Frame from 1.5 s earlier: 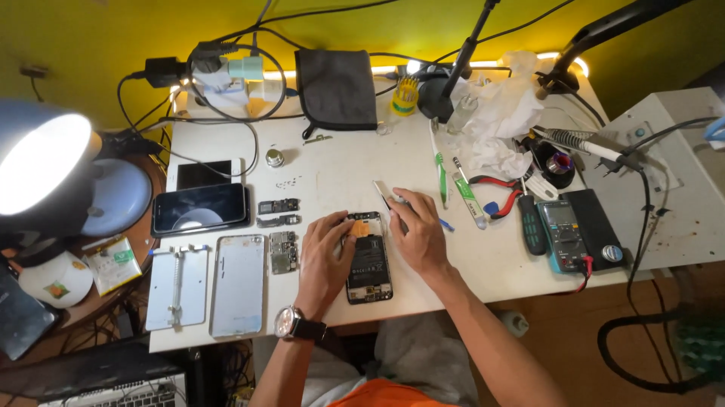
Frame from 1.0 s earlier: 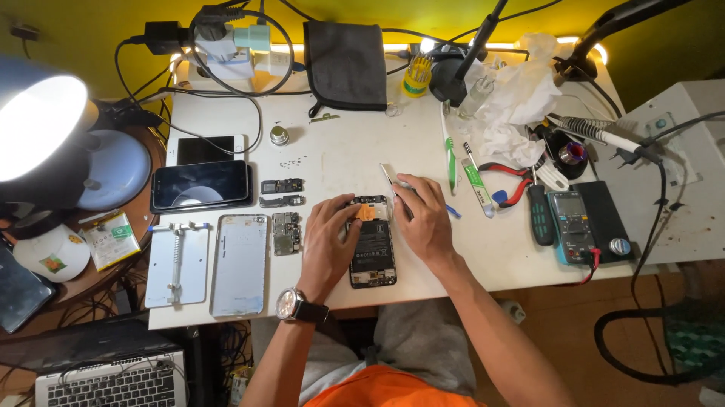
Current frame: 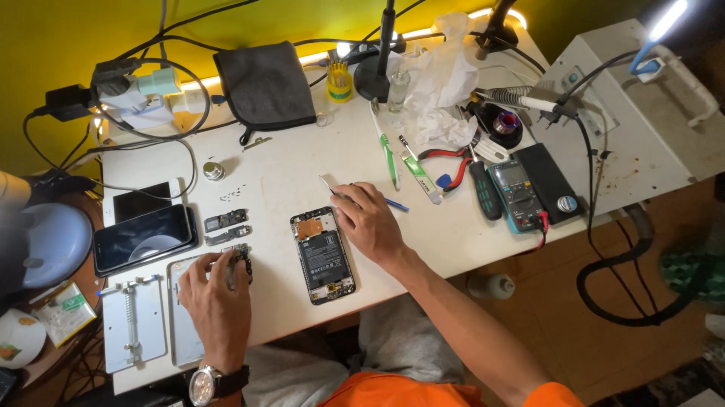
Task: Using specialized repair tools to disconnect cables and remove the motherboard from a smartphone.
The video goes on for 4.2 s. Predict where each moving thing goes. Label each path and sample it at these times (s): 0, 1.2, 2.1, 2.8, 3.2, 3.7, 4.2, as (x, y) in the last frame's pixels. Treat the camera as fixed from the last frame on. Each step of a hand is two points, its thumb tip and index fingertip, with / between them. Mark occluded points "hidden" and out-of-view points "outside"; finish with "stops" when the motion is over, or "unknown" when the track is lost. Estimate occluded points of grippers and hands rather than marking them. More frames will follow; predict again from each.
left hand: (242, 264)/(232, 252) (270, 266)/(266, 258) (303, 245)/(299, 238) (279, 249)/(285, 231) (281, 252)/(288, 228) (273, 240)/(271, 222) (279, 246)/(280, 221)
right hand: (340, 207)/(332, 197) (335, 209)/(328, 201) (340, 207)/(337, 197) (333, 212)/(322, 207) (322, 220)/(322, 214) (317, 217)/(324, 199) (298, 232)/(299, 217)

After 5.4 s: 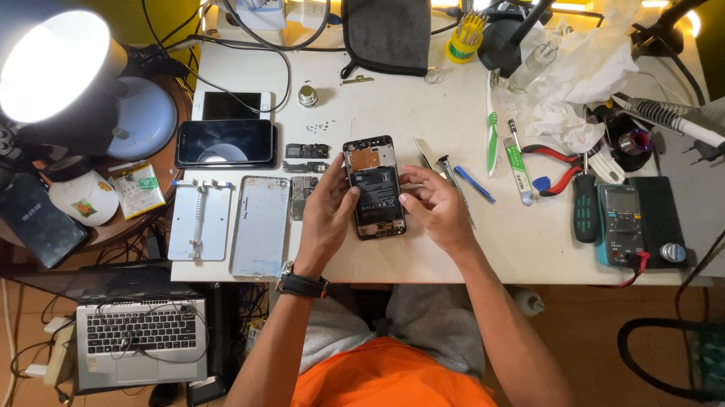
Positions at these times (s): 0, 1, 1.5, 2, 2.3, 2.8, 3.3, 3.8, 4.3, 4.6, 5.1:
opened smartphone with exposed battery: (375, 188) (377, 161) (382, 162) (383, 162) (383, 160) (379, 158) (377, 162) (375, 164) (377, 167) (377, 159) (387, 161)
left hand: (349, 192)/(335, 155) (359, 192)/(358, 165) (355, 187)/(360, 162) (354, 186)/(360, 164) (354, 185)/(360, 163) (351, 183)/(356, 157) (367, 192)/(361, 159) (366, 193)/(362, 162) (362, 196)/(362, 168) (359, 199)/(362, 167) (364, 202)/(368, 167)
right hand: (402, 198)/(403, 166) (418, 181)/(417, 178) (414, 188)/(415, 183) (413, 188)/(415, 184) (411, 189)/(414, 184) (393, 196)/(403, 180) (396, 196)/(395, 192) (395, 199)/(392, 194) (400, 194)/(398, 189) (404, 201)/(407, 163) (402, 199)/(413, 160)

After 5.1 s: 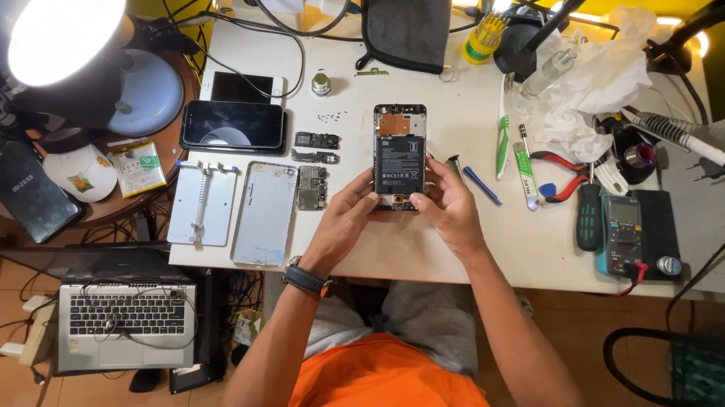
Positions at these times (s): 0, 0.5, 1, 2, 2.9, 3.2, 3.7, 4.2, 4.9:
left hand: (375, 197)/(380, 162) (381, 199)/(385, 165) (384, 200)/(390, 166) (381, 201)/(385, 171) (378, 191)/(389, 163) (373, 191)/(383, 164) (374, 187)/(385, 160) (374, 186)/(384, 158) (403, 204)/(386, 148)
right hand: (412, 196)/(426, 158) (417, 190)/(420, 167) (414, 195)/(422, 167) (432, 192)/(423, 171) (430, 194)/(431, 161) (432, 194)/(432, 160) (431, 193)/(432, 159) (431, 195)/(433, 161) (426, 197)/(433, 160)

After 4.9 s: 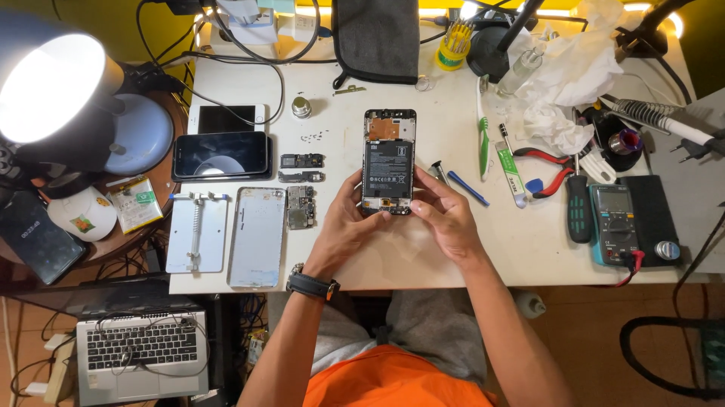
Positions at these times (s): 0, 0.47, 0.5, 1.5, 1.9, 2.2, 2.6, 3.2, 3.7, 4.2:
opened smartphone with exposed battery: (387, 162) (389, 161) (389, 161) (380, 158) (371, 155) (369, 156) (368, 155) (363, 155) stops
left hand: (387, 216)/(367, 163) (384, 214)/(368, 162) (383, 215)/(368, 162) (379, 209)/(360, 158) (383, 215)/(360, 166) (382, 213)/(359, 172) (382, 212)/(358, 176) (382, 210)/(352, 170) stops
right hand: (411, 207)/(415, 170) (412, 205)/(416, 168) (412, 205)/(416, 167) (397, 209)/(398, 202) (397, 205)/(398, 198) (391, 201)/(395, 198) (388, 199)/(394, 198) (392, 203)/(398, 191) (383, 214)/(381, 188) (377, 215)/(368, 192)

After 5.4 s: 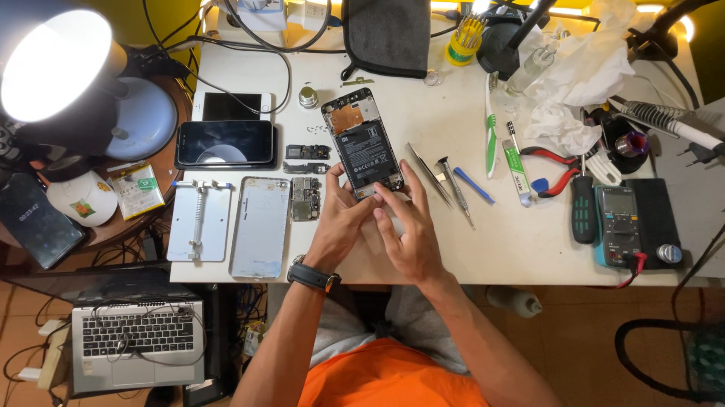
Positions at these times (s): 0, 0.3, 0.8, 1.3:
right hand: (378, 210)/(375, 185) (390, 208)/(387, 182) (399, 202)/(400, 181) (408, 195)/(402, 185)

